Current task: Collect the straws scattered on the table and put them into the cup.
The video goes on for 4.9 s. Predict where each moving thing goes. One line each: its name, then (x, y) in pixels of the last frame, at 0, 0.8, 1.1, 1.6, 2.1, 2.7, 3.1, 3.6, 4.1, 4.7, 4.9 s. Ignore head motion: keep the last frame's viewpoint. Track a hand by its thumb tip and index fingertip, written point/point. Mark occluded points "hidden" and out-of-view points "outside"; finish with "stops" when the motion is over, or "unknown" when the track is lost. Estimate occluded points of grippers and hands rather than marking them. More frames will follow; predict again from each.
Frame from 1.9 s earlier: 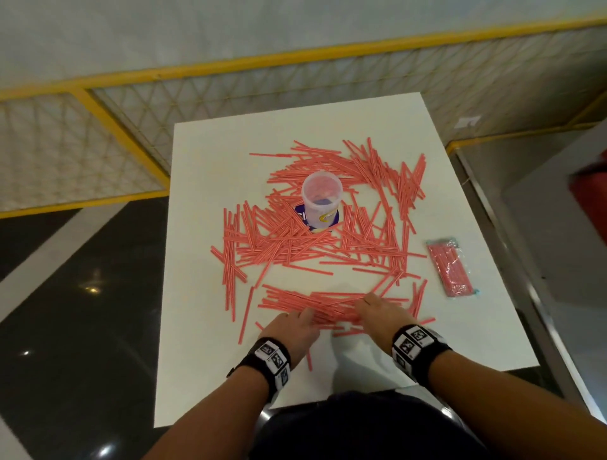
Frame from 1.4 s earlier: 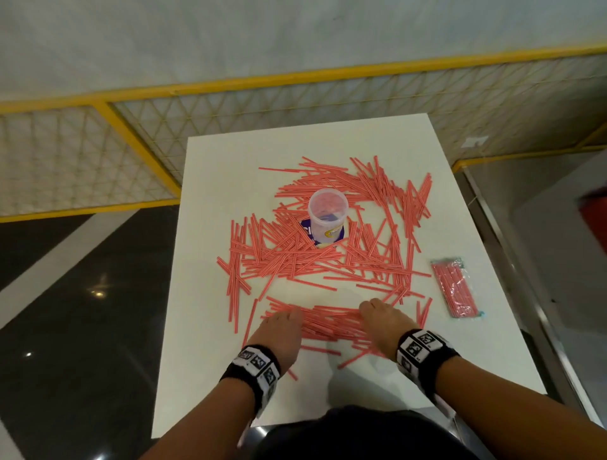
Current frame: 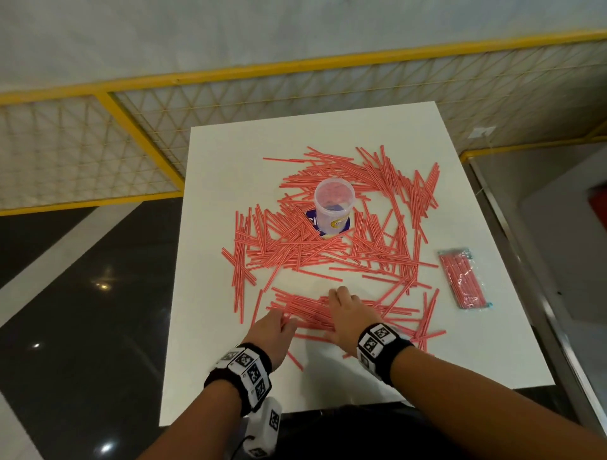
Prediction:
bunch of red straws: (313, 311) (321, 267) (327, 282) (316, 274) (283, 253) (310, 232) (315, 238) (289, 248) (288, 265) (317, 252) (336, 246)
bunch of red straws: hidden hidden hidden hidden hidden hidden hidden (334, 307) (334, 293) (352, 252) hidden
left hand: (296, 315)/(286, 329) (316, 258)/(316, 276) (329, 249)/(332, 272) (311, 242)/(326, 270) (281, 232)/(289, 239) (324, 221)/(329, 235) (346, 226)/(351, 253) (308, 240)/(293, 272) (303, 261)/(293, 287) (342, 237)/(340, 265) (353, 229)/(358, 241)
right hand: (322, 332)/(333, 288) (335, 267)/(337, 280) (328, 276)/(322, 287) (326, 285)/(326, 284) (317, 283)/(327, 283) (317, 298)/(301, 264) (320, 278)/(329, 290) (354, 346)/(359, 297) (363, 306)/(354, 295) (347, 244)/(351, 257) (341, 246)/(332, 247)

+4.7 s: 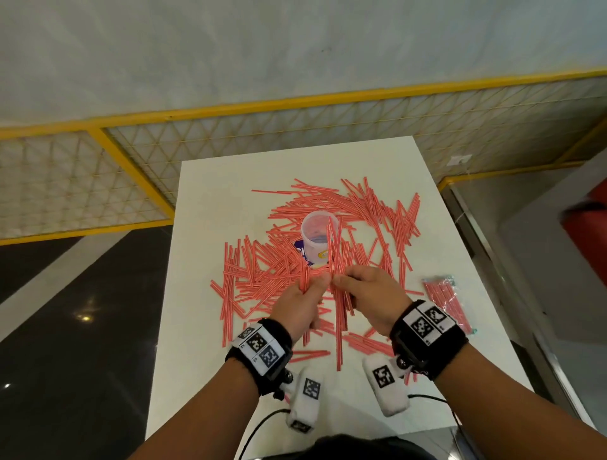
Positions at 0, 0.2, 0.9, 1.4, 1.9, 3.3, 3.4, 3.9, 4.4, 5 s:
bunch of red straws: (304, 285) (323, 278) (305, 276) (301, 239) (311, 259) (312, 229) stops
left hand: (328, 272)/(327, 299) (338, 263)/(344, 274) (309, 259)/(312, 276) (319, 238)/(322, 255) (340, 248)/(336, 279) (254, 325)/(259, 327) (255, 327)/(258, 328) (256, 353)/(244, 349) (266, 344)/(257, 329) (257, 328)/(253, 324)
right hand: (333, 277)/(337, 290) (327, 280)/(319, 280) (321, 293)/(330, 291) (318, 320)/(310, 300) (314, 300)/(311, 305) (305, 201)/(308, 207) (327, 198)/(328, 205) (370, 346)/(403, 317) (367, 321)/(388, 299) (355, 323)/(348, 308)

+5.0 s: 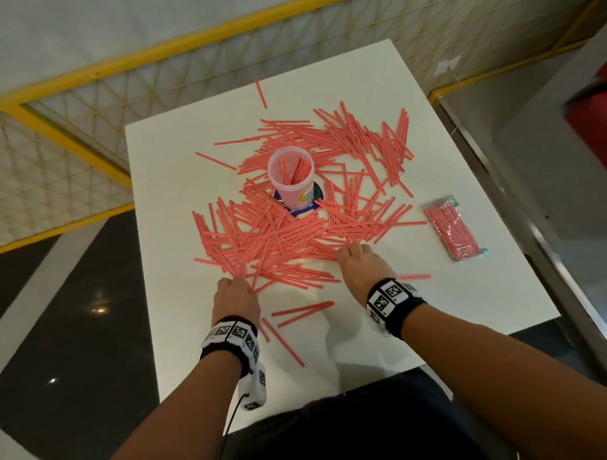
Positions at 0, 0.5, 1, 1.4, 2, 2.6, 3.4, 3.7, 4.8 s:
bunch of red straws: hidden (344, 246) (300, 233) (297, 231) (279, 228) (298, 301) (282, 298) (273, 259) (274, 200)
left hand: (252, 294)/(246, 290) (242, 287)/(238, 287) (324, 227)/(322, 254) (296, 209)/(313, 241) (298, 226)/(297, 241) (303, 309)/(296, 303) (294, 301)/(286, 294) (281, 264)/(278, 271) (286, 192)/(296, 193)
right hand: (355, 268)/(345, 253) (359, 255)/(356, 244) (308, 249)/(303, 257) (318, 253)/(312, 253) (406, 310)/(399, 283) (378, 275)/(371, 261) (366, 270)/(367, 266) (365, 254)/(366, 244) (290, 241)/(305, 251)

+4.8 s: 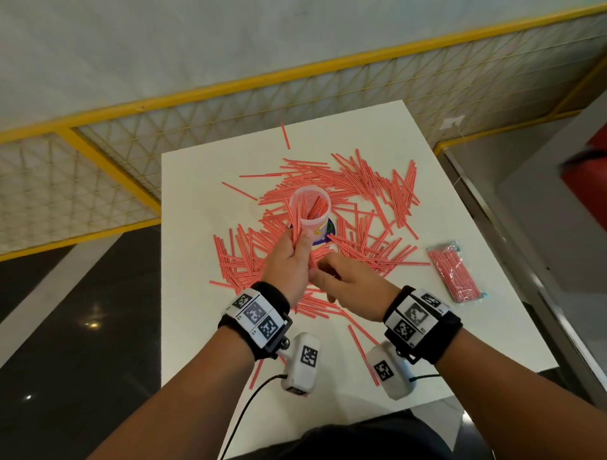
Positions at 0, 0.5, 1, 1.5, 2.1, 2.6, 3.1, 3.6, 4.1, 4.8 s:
bunch of red straws: (297, 232) (271, 250) (241, 276) (239, 279) (300, 263) (290, 238) (294, 231) (300, 243) (300, 246) (318, 172)
left hand: (308, 227)/(316, 228) (279, 252)/(287, 264) (247, 278)/(255, 289) (242, 287)/(251, 297) (325, 267)/(310, 285) (292, 223)/(306, 255) (311, 234)/(324, 236) (313, 219)/(317, 261) (311, 226)/(317, 240) (269, 269)/(260, 266)
right hand: (308, 270)/(320, 280) (363, 332)/(359, 323) (313, 307)/(318, 287) (314, 299)/(311, 286) (317, 290)/(315, 297) (301, 280)/(302, 283) (299, 293)/(298, 279) (296, 288)/(302, 289) (293, 272)/(287, 266) (300, 185)/(293, 191)

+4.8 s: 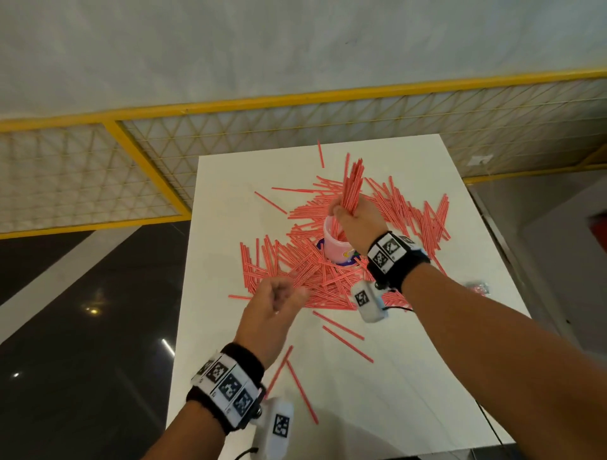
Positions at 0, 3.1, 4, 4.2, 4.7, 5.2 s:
bunch of red straws: (351, 194) (344, 228) stops
pile of red straws: (379, 201) hidden hidden hidden (490, 279) (490, 279)
bunch of red straws: hidden hidden hidden hidden (417, 266) (415, 252)

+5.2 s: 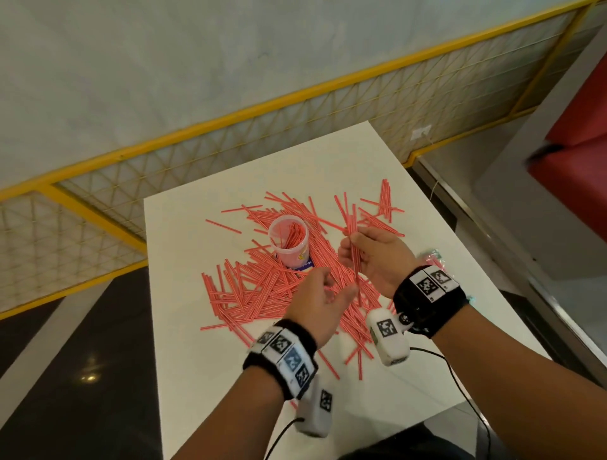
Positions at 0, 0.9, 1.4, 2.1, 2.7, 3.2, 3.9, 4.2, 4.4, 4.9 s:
bunch of red straws: (354, 242) (297, 257) (259, 286) (321, 305) (296, 318) (268, 423) (269, 422) (252, 378) (241, 368) (256, 352)
left hand: (356, 280)/(335, 267) (305, 251)/(322, 283) (267, 282)/(277, 306) (342, 310)/(338, 320) (325, 324)/(318, 337) (281, 446)/(266, 442) (272, 431)/(270, 414) (260, 388)/(246, 381) (260, 367)/(234, 379) (254, 371)/(251, 379)
right hand: (354, 237)/(347, 237) (320, 279)/(319, 290) (350, 302)/(358, 284) (349, 278)/(352, 288) (324, 284)/(324, 305) (288, 382)/(296, 372) (300, 387)/(302, 378) (336, 339)/(339, 325) (342, 321)/(352, 308) (344, 325)/(345, 304)

